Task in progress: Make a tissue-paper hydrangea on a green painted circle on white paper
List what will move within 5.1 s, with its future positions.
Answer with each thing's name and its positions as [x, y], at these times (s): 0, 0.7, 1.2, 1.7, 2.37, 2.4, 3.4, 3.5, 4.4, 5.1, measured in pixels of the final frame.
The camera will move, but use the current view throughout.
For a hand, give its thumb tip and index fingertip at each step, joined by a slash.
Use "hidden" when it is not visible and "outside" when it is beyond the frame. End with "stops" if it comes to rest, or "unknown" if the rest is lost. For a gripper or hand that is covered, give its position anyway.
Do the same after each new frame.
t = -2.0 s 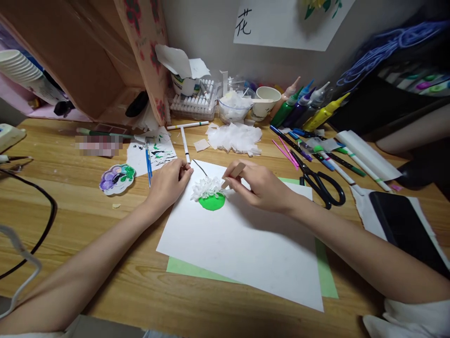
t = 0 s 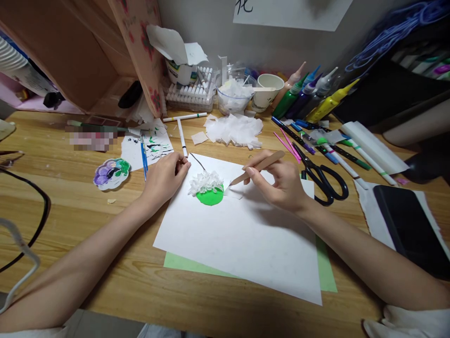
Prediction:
pointed wooden stick: [257, 168] [277, 167] [279, 171] [257, 178] [237, 175] [238, 174] [250, 180] [248, 180] [247, 175] [259, 173]
small white tissue piece: [229, 192] [233, 189] [232, 189] [225, 186] [227, 186] [226, 186] [222, 186] stops
left hand: [188, 164]/[185, 166] [230, 181]/[223, 183] [227, 182]/[221, 185] [223, 182]/[217, 185] [187, 171]/[188, 172] stops
right hand: [249, 171]/[246, 182] [271, 164]/[268, 168] [270, 170]/[266, 175] [252, 179]/[247, 188] [233, 179]/[230, 186] [232, 178]/[229, 185] [244, 179]/[238, 187] [242, 180]/[236, 187] [240, 176]/[234, 186] [251, 172]/[242, 179]

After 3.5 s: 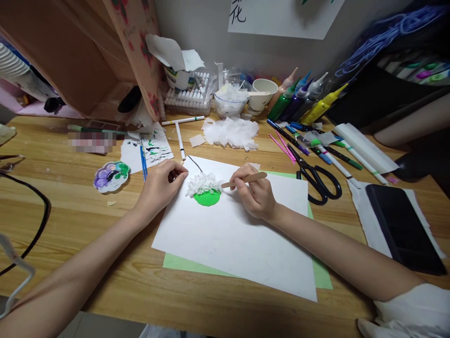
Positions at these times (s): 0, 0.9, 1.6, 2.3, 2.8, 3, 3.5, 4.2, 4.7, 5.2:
pointed wooden stick: [244, 180] [243, 176] [253, 174] [269, 158] [273, 166] [255, 196] [236, 199] [215, 167] [242, 189] [230, 184]
small white tissue piece: [197, 140] [197, 140] [197, 140] [207, 174] [218, 210] [214, 199] [214, 192] stops
left hand: [186, 173]/[187, 174] [185, 174]/[187, 174] [185, 174]/[186, 174] [196, 142]/[194, 144] [214, 204]/[212, 206] [211, 194]/[208, 195] [202, 181]/[200, 183] [185, 171]/[185, 172] stops
right hand: [238, 181]/[232, 188] [236, 177]/[230, 187] [246, 173]/[238, 180] [267, 153]/[255, 157] [271, 163]/[260, 167] [248, 194]/[238, 199] [229, 199]/[221, 202] [211, 167]/[213, 179] [234, 189]/[227, 196] [223, 185]/[218, 192]

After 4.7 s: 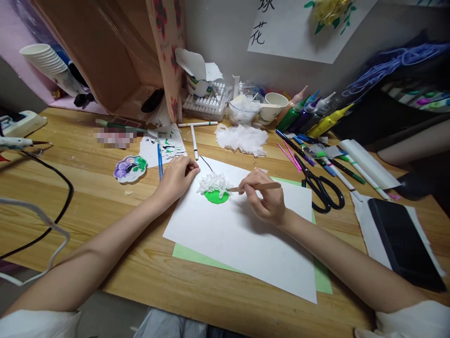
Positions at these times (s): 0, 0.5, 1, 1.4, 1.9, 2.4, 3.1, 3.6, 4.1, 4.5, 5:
pointed wooden stick: [254, 188] [242, 183] [226, 162] [274, 169] [267, 165] [269, 164] [268, 189] [257, 186] [236, 169] [250, 173] [267, 161]
small white tissue piece: hidden hidden hidden hidden hidden [222, 127] [230, 186] [224, 186] stops
left hand: [198, 169]/[197, 170] [198, 170]/[197, 171] [198, 170]/[197, 171] [202, 159]/[202, 162] [227, 140]/[226, 141] [223, 130]/[221, 134] [231, 181]/[226, 186] [193, 167]/[192, 171] [194, 171]/[192, 173] [193, 172]/[192, 173] [217, 140]/[214, 140]
right hand: [246, 187]/[240, 193] [236, 184]/[231, 190] [222, 166]/[223, 174] [274, 161]/[268, 170] [269, 156]/[264, 165] [272, 156]/[266, 165] [264, 189]/[254, 190] [251, 188]/[242, 189] [231, 173]/[228, 179] [245, 172]/[239, 183] [270, 157]/[264, 161]

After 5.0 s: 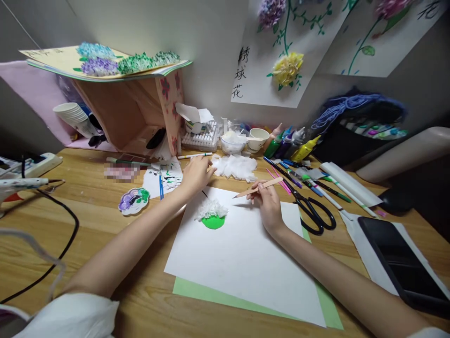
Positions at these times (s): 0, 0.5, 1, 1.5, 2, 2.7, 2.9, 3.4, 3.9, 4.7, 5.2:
pointed wooden stick: [257, 189] [259, 190] [261, 189] [240, 225] [232, 217] [232, 205] [234, 208] [226, 221] [219, 206] [251, 195] [250, 194]
small white tissue piece: hidden [213, 165] [217, 221] [218, 218] [214, 215] [213, 216] [212, 217] [211, 217] [212, 214] [215, 214] hidden
left hand: [214, 170]/[210, 170] [209, 167]/[207, 169] [210, 218]/[208, 219] [210, 217]/[207, 219] [193, 203]/[193, 205] [194, 203]/[194, 205] [194, 203]/[194, 205] [194, 204]/[194, 205] [194, 203]/[194, 205] [216, 172]/[212, 171] [210, 171]/[206, 171]
right hand: [259, 185]/[255, 188] [260, 185]/[255, 189] [263, 185]/[258, 188] [232, 226]/[224, 227] [226, 218]/[218, 220] [227, 206]/[223, 214] [229, 210]/[222, 217] [223, 220]/[215, 224] [215, 207]/[213, 213] [252, 187]/[249, 194] [250, 186]/[248, 193]

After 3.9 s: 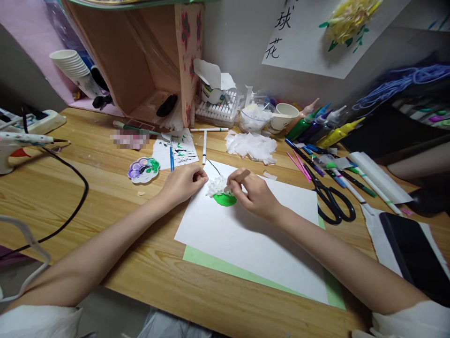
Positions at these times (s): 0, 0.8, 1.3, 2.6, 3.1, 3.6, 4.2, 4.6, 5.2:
pointed wooden stick: [237, 182] [270, 175] [269, 174] [260, 198] [247, 182] [270, 169] [271, 167] [274, 160] [246, 199]
white paper sheet with green circle: [254, 225] [254, 225] [256, 225] [256, 223] [256, 223] [256, 223] [251, 219] [256, 215] [250, 212]
small white tissue piece: hidden hidden [231, 144] [234, 191] [228, 190] [230, 189] hidden hidden hidden
small white tissue piece: hidden hidden hidden hidden hidden hidden hidden [223, 139] [219, 199]
left hand: [206, 179]/[205, 181] [231, 148]/[226, 147] [226, 145]/[221, 145] [227, 190]/[223, 193] [203, 173]/[202, 174] [202, 174]/[202, 176] [229, 141]/[228, 143] [227, 133]/[224, 137] [209, 193]/[207, 195]
right hand: [232, 184]/[229, 190] [274, 167]/[268, 174] [272, 165]/[266, 173] [253, 197]/[245, 198] [241, 183]/[237, 189] [266, 167]/[258, 176] [275, 158]/[269, 166] [277, 153]/[269, 161] [240, 200]/[229, 202]

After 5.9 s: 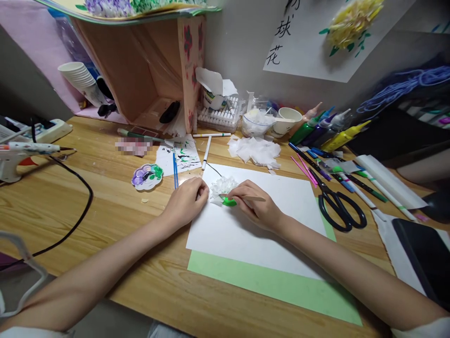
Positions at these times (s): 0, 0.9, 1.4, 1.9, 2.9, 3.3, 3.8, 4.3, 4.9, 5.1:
pointed wooden stick: [242, 197] [239, 190] [233, 182] [245, 188] [245, 159] [251, 162] [259, 157] [252, 160] [261, 155] [255, 156]
left hand: [207, 189]/[206, 194] [207, 192]/[208, 195] [207, 192]/[207, 195] [206, 192]/[207, 195] [203, 187]/[208, 183] [210, 193]/[215, 182] [208, 197]/[212, 179] [209, 194]/[214, 181] [208, 193]/[213, 180] [205, 188]/[208, 177]
right hand: [235, 199]/[227, 199] [232, 192]/[226, 198] [226, 184]/[223, 193] [239, 190]/[231, 197] [248, 152]/[244, 160] [254, 155]/[248, 162] [261, 155]/[250, 162] [250, 159]/[242, 166] [259, 155]/[249, 160] [257, 153]/[247, 159]

